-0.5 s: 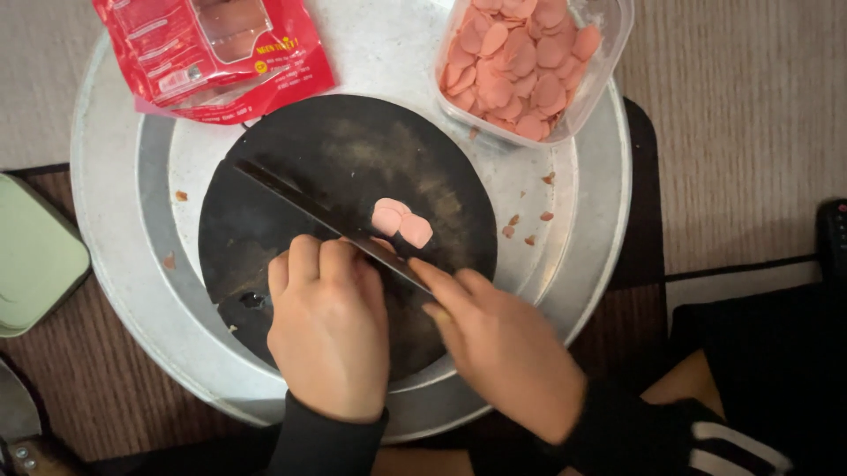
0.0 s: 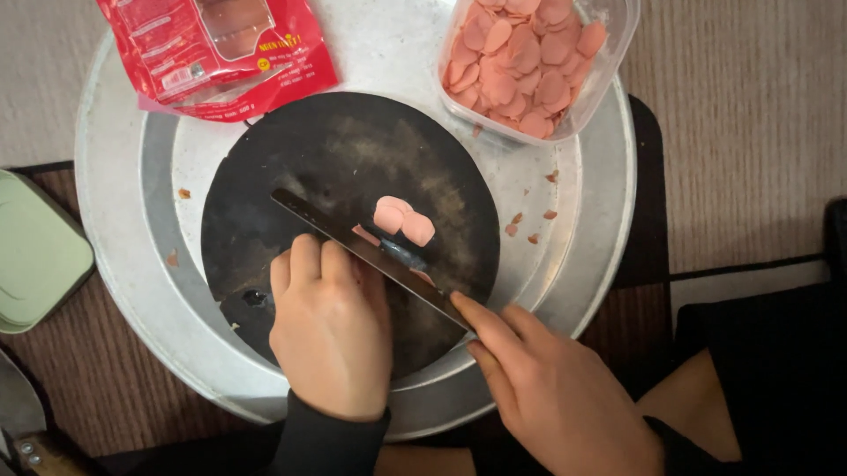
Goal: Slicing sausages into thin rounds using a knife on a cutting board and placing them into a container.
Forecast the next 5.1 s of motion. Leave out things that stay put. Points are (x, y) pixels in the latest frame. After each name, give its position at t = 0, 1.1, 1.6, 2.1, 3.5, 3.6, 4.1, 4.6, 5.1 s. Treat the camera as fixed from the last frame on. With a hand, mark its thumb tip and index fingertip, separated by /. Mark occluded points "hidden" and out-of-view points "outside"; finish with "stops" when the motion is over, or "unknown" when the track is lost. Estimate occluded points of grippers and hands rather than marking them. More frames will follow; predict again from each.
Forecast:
broad kitchen knife with wooden handle: (381, 262) (319, 216) (372, 229) (376, 262) (310, 216) (328, 229) (376, 269) (379, 267) (337, 237)
left hand: (362, 262)/(351, 267) (358, 271)/(351, 260) (356, 270)/(358, 248) (360, 266)/(352, 261) (355, 273)/(351, 262) (352, 277)/(347, 261) (358, 275)/(349, 269) (358, 271)/(352, 265) (360, 263)/(347, 270)
right hand: (480, 357)/(464, 299) (417, 301)/(399, 249) (454, 311)/(439, 261) (476, 357)/(458, 299) (412, 303)/(392, 246) (427, 316)/(407, 262) (482, 365)/(461, 306) (483, 362)/(463, 303) (438, 323)/(417, 268)

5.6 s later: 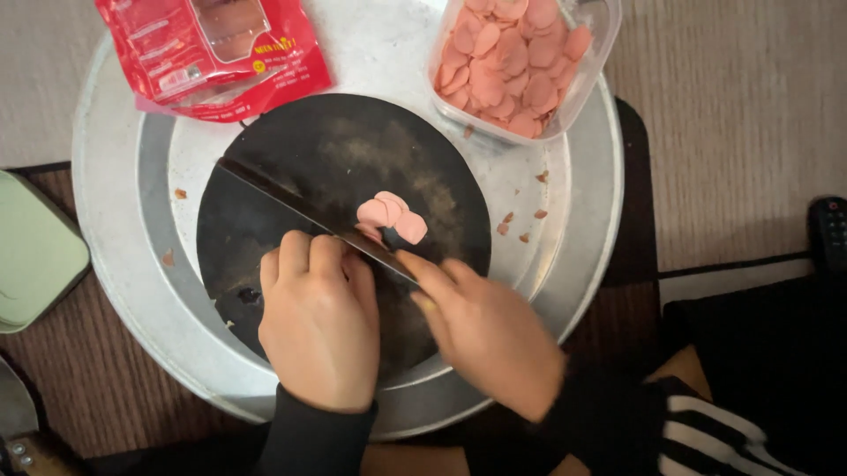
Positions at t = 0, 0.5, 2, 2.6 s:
broad kitchen knife with wooden handle: (327, 225) (391, 246) (416, 210) (366, 215)
partly sliced sausage: (365, 234) (342, 244) (301, 240) (301, 240)
left hand: (350, 263)/(345, 255) (328, 292)/(321, 280) (238, 306)/(195, 313) (235, 313)/(179, 313)
right hand: (422, 308)/(405, 257) (481, 335)/(487, 266) (466, 282)/(480, 243) (398, 290)/(398, 269)

